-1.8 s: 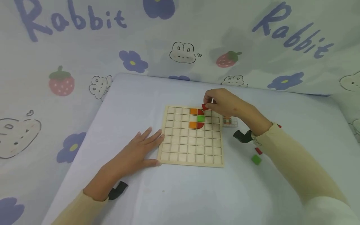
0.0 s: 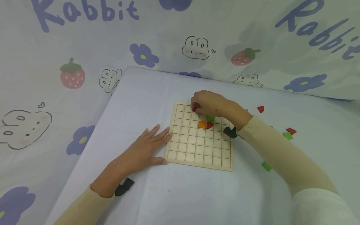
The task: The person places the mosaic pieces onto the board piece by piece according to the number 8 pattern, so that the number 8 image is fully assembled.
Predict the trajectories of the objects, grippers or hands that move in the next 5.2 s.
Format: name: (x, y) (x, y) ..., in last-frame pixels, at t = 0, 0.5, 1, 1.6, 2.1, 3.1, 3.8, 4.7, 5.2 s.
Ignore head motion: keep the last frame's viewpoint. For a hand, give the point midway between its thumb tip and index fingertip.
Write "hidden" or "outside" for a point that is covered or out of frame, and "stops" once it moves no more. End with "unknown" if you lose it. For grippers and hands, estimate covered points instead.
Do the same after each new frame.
right hand: (189, 112) (189, 110) (190, 108) (231, 113) (257, 124) (278, 147) (280, 149) (267, 170) (265, 170)

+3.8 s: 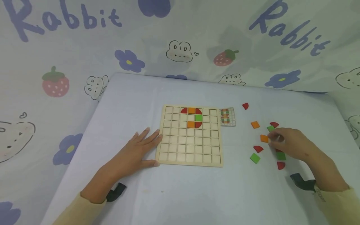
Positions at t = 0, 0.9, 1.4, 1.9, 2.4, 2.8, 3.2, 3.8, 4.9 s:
green square tile: (255, 158) (255, 158) (254, 158) (251, 156) (246, 153) (232, 141) (210, 126) (190, 117) (183, 116)
right hand: (265, 142) (254, 163) (252, 163) (249, 161) (245, 156) (231, 145) (208, 129) (186, 119) (179, 118)

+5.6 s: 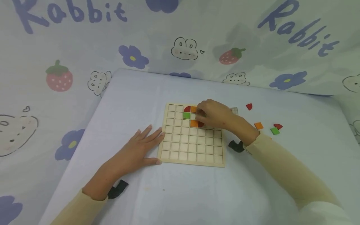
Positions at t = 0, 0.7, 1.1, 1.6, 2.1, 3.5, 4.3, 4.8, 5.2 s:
red quarter-circle tile: (278, 126) (278, 126) (278, 126) (279, 125) (281, 124) (276, 135) (274, 133) (273, 134) (264, 130)
right hand: (191, 117) (257, 119) (275, 122) (277, 127) (278, 127) (272, 132) (269, 135) (272, 135) (261, 130)

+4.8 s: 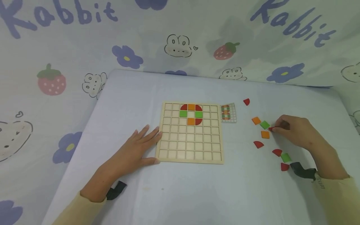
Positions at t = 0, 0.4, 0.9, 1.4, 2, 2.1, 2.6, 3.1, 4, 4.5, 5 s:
red quarter-circle tile: (271, 129) (261, 125) (202, 120) (182, 121) stops
right hand: (270, 130) (258, 126) (200, 119) (178, 119) (177, 122) (177, 122) (202, 126) (244, 132) (273, 155) (283, 160) (278, 155)

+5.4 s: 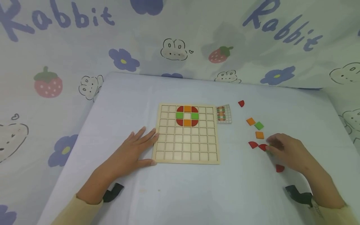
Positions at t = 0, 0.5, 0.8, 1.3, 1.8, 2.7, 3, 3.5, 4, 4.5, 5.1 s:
orange square tile: (259, 135) (259, 135) (259, 135) (249, 133) (210, 126) (186, 131) stops
green square tile: (273, 153) (265, 154) stops
right hand: (262, 146) (256, 137) (256, 138) (248, 134) (209, 126) (182, 129) (185, 128) (224, 130) (255, 139) (254, 148) (256, 150)

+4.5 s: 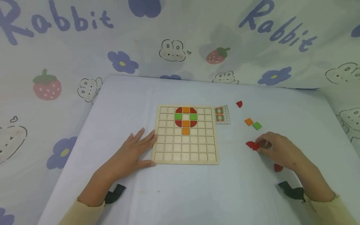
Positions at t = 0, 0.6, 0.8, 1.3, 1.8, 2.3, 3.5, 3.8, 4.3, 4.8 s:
red quarter-circle tile: (255, 147) (258, 146) (259, 143) (238, 132) (206, 128) (193, 131) stops
right hand: (252, 148) (254, 150) (254, 147) (237, 135) (205, 129) (191, 131) (211, 138) (245, 142) (262, 153) (262, 154)

